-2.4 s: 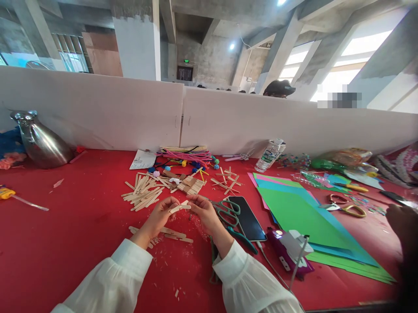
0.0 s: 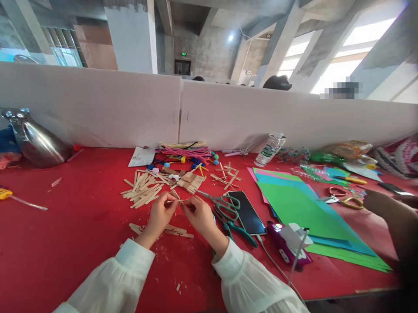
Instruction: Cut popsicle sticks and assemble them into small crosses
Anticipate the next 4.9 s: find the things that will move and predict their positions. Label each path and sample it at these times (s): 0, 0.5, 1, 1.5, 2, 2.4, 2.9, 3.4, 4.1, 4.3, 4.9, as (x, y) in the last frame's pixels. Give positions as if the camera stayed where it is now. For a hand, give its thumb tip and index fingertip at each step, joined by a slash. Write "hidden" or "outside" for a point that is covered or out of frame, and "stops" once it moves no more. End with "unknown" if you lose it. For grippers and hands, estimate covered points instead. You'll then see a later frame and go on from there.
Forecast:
popsicle stick cross: (180, 201) (181, 198) (182, 197) (180, 197) (180, 196) (179, 195) (180, 194) stops
right hand: (183, 204)/(183, 209) (181, 203)/(184, 208) (185, 204)/(183, 205) (182, 204)/(181, 202) (184, 204)/(182, 202) (183, 204)/(181, 203) (189, 199)/(188, 201) (188, 201)/(185, 203) (187, 201)/(184, 203) (187, 200)/(185, 202) (190, 200)/(187, 200)

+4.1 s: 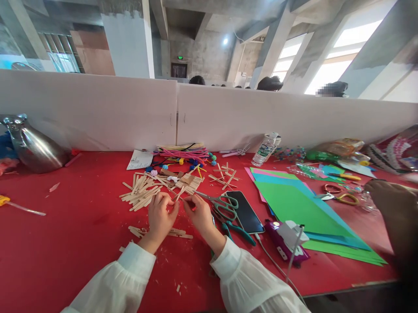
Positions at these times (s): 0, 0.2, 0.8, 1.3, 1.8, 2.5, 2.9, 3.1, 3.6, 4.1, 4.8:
popsicle stick cross: (179, 195) (180, 194) (181, 194) (201, 180) (214, 182) (222, 175) (225, 168) (225, 168) (225, 168) (226, 171) (226, 171)
left hand: (178, 202)/(173, 207) (174, 201)/(171, 202) (176, 201)/(174, 200) (176, 201)/(171, 194) (175, 200)/(172, 196) (176, 201)/(173, 196) (176, 201)/(174, 196) (176, 201)/(174, 197) (176, 201)/(175, 197) (174, 200)/(173, 195) (141, 185)/(142, 185)
right hand: (185, 202)/(183, 204) (186, 201)/(184, 203) (189, 201)/(186, 201) (207, 184)/(204, 185) (221, 185)/(220, 186) (221, 177)/(221, 178) (216, 174)/(219, 173) (217, 174)/(220, 172) (212, 174)/(214, 173) (198, 177)/(200, 173) (151, 232)/(152, 231)

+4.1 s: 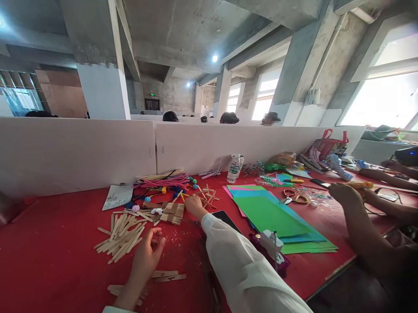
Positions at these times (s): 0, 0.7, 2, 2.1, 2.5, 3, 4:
notched popsicle stick: hidden hidden (157, 236) (165, 241) (167, 235) (162, 232) (161, 238)
left hand: (163, 237)/(161, 232) (125, 228)/(126, 227) (162, 244)/(159, 233) (168, 245)/(162, 235) (166, 241)/(162, 247) (163, 242)/(160, 248) (160, 239)/(158, 246)
right hand: (184, 206)/(185, 201) (140, 286)/(140, 285) (172, 235)/(172, 236) (171, 236)/(170, 236) (175, 228)/(176, 229) (170, 240)/(170, 242) (179, 228)/(181, 231)

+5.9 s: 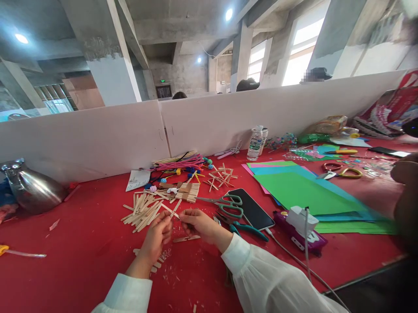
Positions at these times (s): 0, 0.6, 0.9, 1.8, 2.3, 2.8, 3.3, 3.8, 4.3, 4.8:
notched popsicle stick: (176, 209) (177, 214) (173, 211) (161, 209) (160, 208) (163, 211) (169, 222) (170, 221) (177, 226) (175, 222)
notched popsicle stick: (171, 211) (169, 215) (168, 214) (175, 213) (176, 211) (176, 213) (181, 217) (181, 216) (183, 223) (179, 220)
left hand: (172, 215)/(170, 219) (175, 217)/(174, 217) (172, 214)/(172, 215) (166, 210)/(162, 221) (163, 210)/(158, 220) (165, 210)/(162, 217) (170, 218)/(171, 224) (176, 224)/(175, 225) (183, 230)/(184, 233) (181, 226)/(181, 228)
right hand: (179, 217)/(183, 221) (179, 217)/(182, 221) (181, 223)/(183, 227) (186, 218)/(189, 218) (186, 214)/(189, 215) (187, 214)/(188, 216) (192, 211)/(189, 215) (192, 210)/(190, 212) (189, 219)/(189, 216) (184, 220)/(187, 221)

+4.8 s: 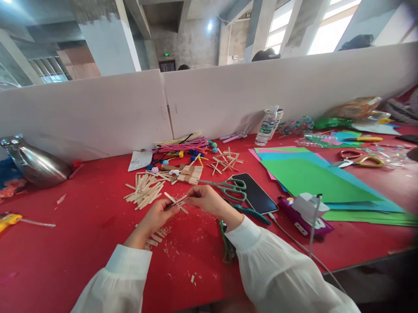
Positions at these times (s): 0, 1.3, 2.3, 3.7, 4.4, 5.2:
notched popsicle stick: (176, 203) (173, 199) (178, 204) (176, 205) (175, 204) (179, 191)
left hand: (181, 206)/(182, 208) (178, 200)/(180, 200) (179, 204)/(180, 208) (184, 209)/(185, 212) (181, 208)/(183, 207) (183, 200)/(182, 198)
right hand: (185, 201)/(188, 201) (186, 196)/(186, 195) (187, 198)/(186, 198) (186, 198)/(184, 198) (185, 197)/(185, 198) (188, 192)/(190, 193)

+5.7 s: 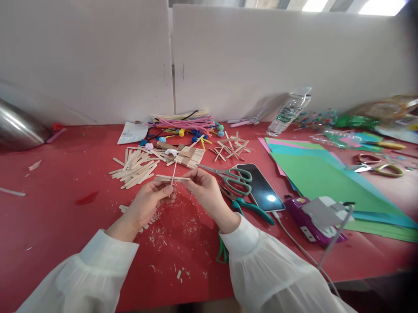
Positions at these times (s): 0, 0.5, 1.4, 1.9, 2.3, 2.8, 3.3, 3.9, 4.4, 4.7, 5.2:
notched popsicle stick: (174, 175) (174, 174) (174, 173) (172, 171) (169, 171) (169, 172) (155, 167) (164, 172) (167, 171) (169, 171) (170, 173)
left hand: (176, 188)/(174, 187) (174, 187)/(172, 187) (173, 185)/(173, 184) (172, 184)/(172, 182) (171, 182)/(169, 181) (170, 183)/(167, 181) (157, 174)/(157, 170) (166, 179)/(163, 181) (170, 181)/(167, 179) (168, 179)/(167, 185) (167, 181)/(168, 183)
right hand: (183, 180)/(186, 180) (183, 180)/(188, 182) (184, 180)/(188, 180) (184, 179)/(184, 177) (184, 179)/(185, 179) (183, 181)/(184, 181) (190, 177)/(189, 177) (181, 186)/(173, 179) (178, 185)/(171, 184) stops

